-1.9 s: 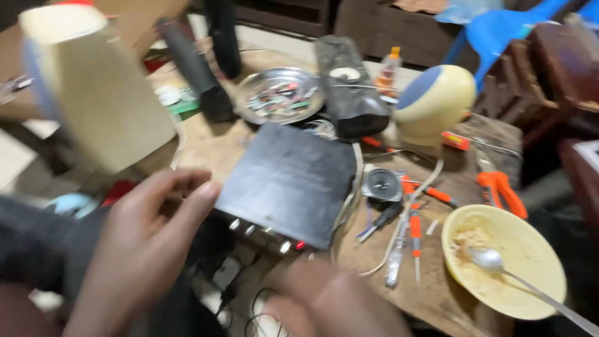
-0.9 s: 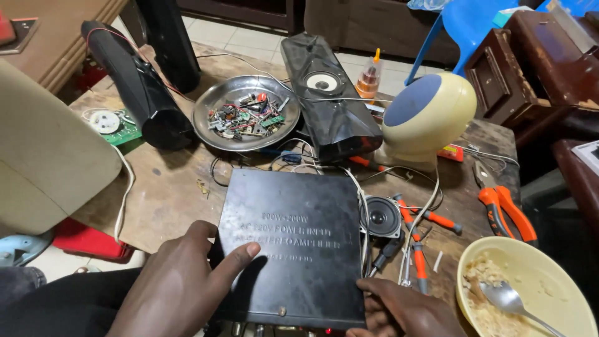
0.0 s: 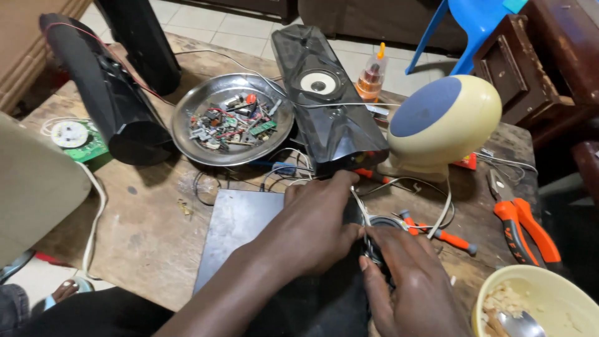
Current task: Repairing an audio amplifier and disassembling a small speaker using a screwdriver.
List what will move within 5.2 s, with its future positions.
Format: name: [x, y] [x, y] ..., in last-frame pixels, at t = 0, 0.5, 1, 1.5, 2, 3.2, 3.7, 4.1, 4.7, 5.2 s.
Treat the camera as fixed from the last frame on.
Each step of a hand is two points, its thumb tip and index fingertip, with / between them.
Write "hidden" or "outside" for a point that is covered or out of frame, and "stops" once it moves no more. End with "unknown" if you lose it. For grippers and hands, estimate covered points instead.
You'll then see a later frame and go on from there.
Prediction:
white cable: [363, 215] [381, 232] [344, 272] [308, 295] [264, 289] [304, 273] [336, 283] [347, 274] [352, 281] [352, 270]
thin black cable: hidden [371, 237] [336, 276] hidden hidden [285, 266] [249, 222] [189, 203] [179, 195] [188, 212]
left hand: [360, 228]/[354, 192] [363, 238]/[364, 183] [310, 229]/[336, 216] [291, 228]/[292, 235] [252, 244]/[258, 245] [280, 279]/[268, 270] [254, 239]/[244, 237] [196, 209]/[183, 233] [187, 196]/[172, 222] [190, 232]/[179, 225]
right hand: [367, 262]/[363, 230] [369, 253]/[373, 207] [333, 319]/[341, 258] outside [361, 201]/[356, 175] [333, 327]/[333, 309] outside/[357, 335] outside/[361, 329] outside outside/[372, 334]

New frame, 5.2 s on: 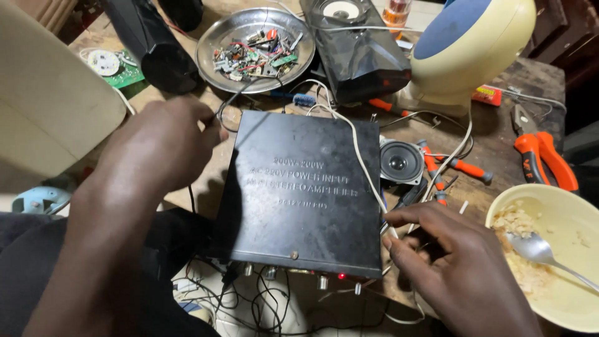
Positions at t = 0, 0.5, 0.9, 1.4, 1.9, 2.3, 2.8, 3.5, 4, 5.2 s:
black-handled screwdriver: [408, 198] [408, 198] [408, 198] [408, 198] [408, 198] [413, 204] [407, 224] [421, 228] stops
white cable: [369, 180] [374, 178] [383, 194] stops
thin black cable: [220, 112] [241, 121] [237, 125] [241, 125] [241, 125] [242, 125] [240, 126] [266, 103] [274, 105] [268, 106]
left hand: [223, 127]/[212, 128] [249, 137]/[220, 146] [249, 139]/[231, 107] [256, 135]/[233, 100] [260, 138]/[237, 109] [259, 138]/[242, 112] [260, 140]/[240, 111] [273, 150]/[259, 149] [284, 156]/[273, 146] [285, 159]/[274, 139]
right hand: [391, 241]/[385, 228] [383, 239]/[379, 228] [433, 230]/[432, 219] [412, 256]/[434, 258] [413, 227]/[396, 201] [412, 235]/[401, 220] [400, 236]/[399, 218] [411, 237]/[414, 213] [406, 232]/[409, 211] [410, 231]/[412, 208]

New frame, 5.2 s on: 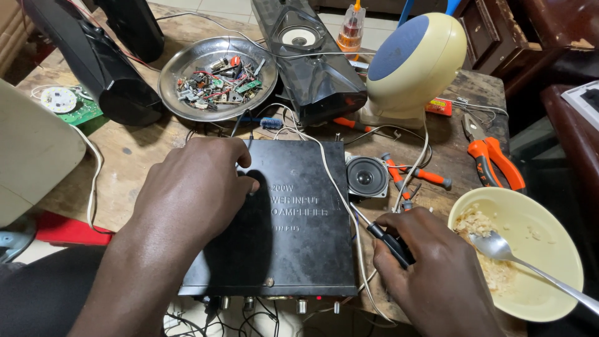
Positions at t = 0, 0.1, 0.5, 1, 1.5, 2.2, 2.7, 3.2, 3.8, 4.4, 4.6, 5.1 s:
black-handled screwdriver: [387, 241] [387, 241] [384, 241] [385, 241] [384, 236] [402, 224] [409, 226] [427, 207] [432, 222] [431, 223] [424, 218] [424, 215]
metal spoon: [521, 263] [521, 263] [521, 263] [521, 263] [521, 263] [521, 263] [521, 263] [521, 263] [556, 284] [560, 297] [572, 291] [569, 281]
thin black cable: [233, 134] [234, 134] [231, 135] [221, 135] [211, 137] [199, 154] [193, 177] stops
left hand: [252, 187]/[240, 166] [250, 187]/[240, 166] [248, 188]/[239, 166] [237, 187]/[231, 163] [224, 191]/[224, 167] [156, 175]/[184, 161] [369, 243]/[384, 219] [439, 241]/[420, 241] [453, 257]/[432, 246] [445, 256]/[433, 249] [444, 249]/[425, 237] [442, 247]/[432, 233]
right hand: [379, 245]/[378, 222] [380, 243]/[380, 221] [376, 245]/[377, 222] [377, 244]/[376, 223] [376, 240]/[378, 220] [392, 220]/[408, 203] [412, 229]/[449, 192] outside/[575, 333] outside outside outside outside

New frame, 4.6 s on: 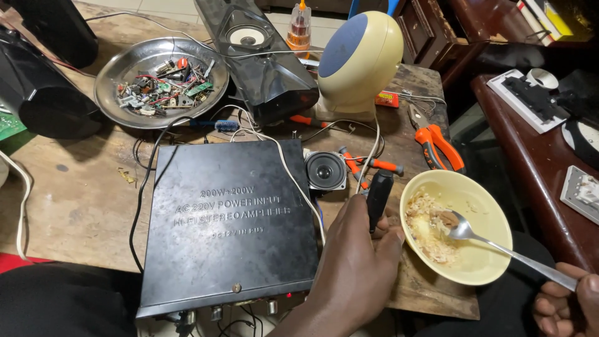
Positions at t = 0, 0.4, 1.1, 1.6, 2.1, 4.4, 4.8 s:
black-handled screwdriver: [376, 201] [375, 198] [380, 198] [380, 198] [379, 197] [349, 199] [321, 183]
metal spoon: [501, 249] [499, 242] [500, 230] [453, 249] [474, 244] hidden hidden
left hand: [397, 229]/[381, 219] [395, 227]/[385, 215] [398, 228]/[392, 207] [398, 230]/[392, 208] [398, 227]/[391, 207] [388, 197]/[376, 211] [351, 172]/[354, 195]
right hand: [590, 275]/[560, 266] [575, 265]/[547, 272] [575, 262]/[557, 248] [486, 300]/[478, 291] [534, 287]/[535, 289] unknown

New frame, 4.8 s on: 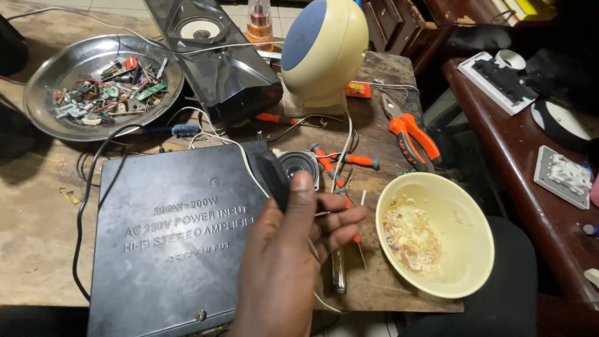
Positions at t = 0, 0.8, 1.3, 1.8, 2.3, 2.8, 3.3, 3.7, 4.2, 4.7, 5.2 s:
black stereo amplifier: [185, 242] [185, 242] [185, 242] [185, 242] [185, 242] [185, 242] [185, 242] [124, 283] [138, 261] [160, 259] [157, 263]
black-handled screwdriver: [279, 187] [221, 165] [233, 154] [119, 102] [188, 244] [192, 305] [180, 322] [177, 323] [163, 332] [192, 311] [218, 306]
metal spoon: hidden hidden [484, 235] [460, 254] [427, 232] stops
left hand: [311, 172]/[317, 197] [242, 158]/[289, 182] [201, 125]/[262, 152] [133, 128]/[157, 98] [171, 281]/[187, 238] outside/[180, 306] [98, 326]/[47, 312] [84, 322]/[33, 316] [133, 310]/[90, 309] [144, 312]/[110, 312] [145, 319]/[122, 318]

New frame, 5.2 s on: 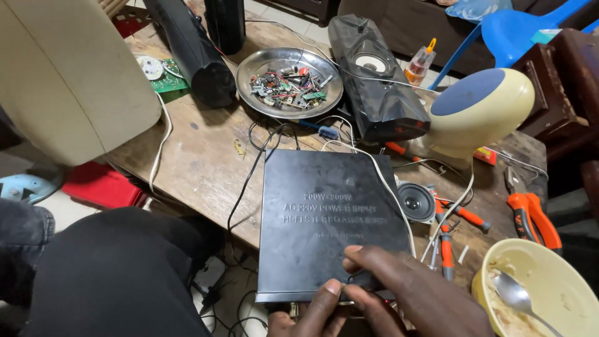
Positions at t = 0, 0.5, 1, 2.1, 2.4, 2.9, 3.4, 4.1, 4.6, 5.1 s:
black stereo amplifier: [331, 225] [338, 227] [337, 227] [346, 227] [339, 224] [331, 224] [352, 221] [339, 226] [342, 224] [344, 226]
black-handled screwdriver: [363, 279] [352, 296] [362, 288] [370, 288] [372, 291] [375, 295] [383, 291] [382, 293] [371, 295] hidden
left hand: [288, 264]/[268, 255] [298, 271]/[285, 269] [294, 263]/[294, 261] [300, 264]/[322, 260] [329, 310]/[348, 298] [336, 310]/[332, 296] [299, 255]/[296, 243] [336, 283]/[331, 266] [334, 278]/[330, 268] [335, 278]/[332, 276]
right hand: [364, 290]/[354, 241] [368, 329]/[357, 273] [348, 310]/[338, 270] [393, 271]/[385, 253] [345, 308]/[338, 274] [356, 290]/[356, 260] [361, 300]/[361, 302] [340, 272]/[328, 257] [371, 313]/[361, 307] unknown

